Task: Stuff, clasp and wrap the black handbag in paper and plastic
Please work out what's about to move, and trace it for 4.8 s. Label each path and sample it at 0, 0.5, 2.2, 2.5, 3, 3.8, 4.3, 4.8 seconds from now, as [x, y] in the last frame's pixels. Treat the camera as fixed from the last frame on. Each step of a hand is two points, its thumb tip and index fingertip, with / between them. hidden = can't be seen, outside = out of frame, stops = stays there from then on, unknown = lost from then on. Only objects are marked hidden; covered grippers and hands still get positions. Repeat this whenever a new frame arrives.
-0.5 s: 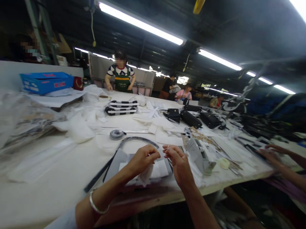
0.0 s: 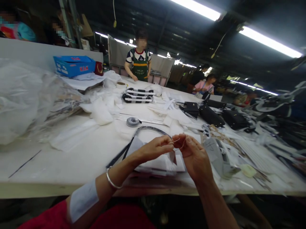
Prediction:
brown hang tag with string: [172, 155] [150, 166] hidden hidden hidden hidden [133, 134] [130, 138]
left hand: [176, 149]/[174, 151] [163, 158]/[165, 163] [135, 135]/[135, 138] [136, 131]/[132, 135] [135, 128]/[134, 130] [135, 129]/[134, 130] [134, 130]/[135, 128] [132, 126]/[132, 125]
right hand: [187, 138]/[181, 137] [173, 129]/[173, 128] [141, 140]/[140, 138] [141, 140]/[140, 138] [137, 129]/[138, 128] [129, 137]/[132, 136] [134, 130]/[136, 130] [129, 135]/[129, 132]

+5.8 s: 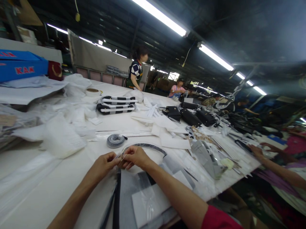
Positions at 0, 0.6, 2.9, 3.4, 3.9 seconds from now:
brown hang tag with string: [120, 162] [110, 159] hidden hidden hidden
left hand: [122, 158]/[116, 164] [111, 154]/[105, 157] unknown
right hand: [120, 158]/[124, 156] [125, 166]/[123, 161] unknown

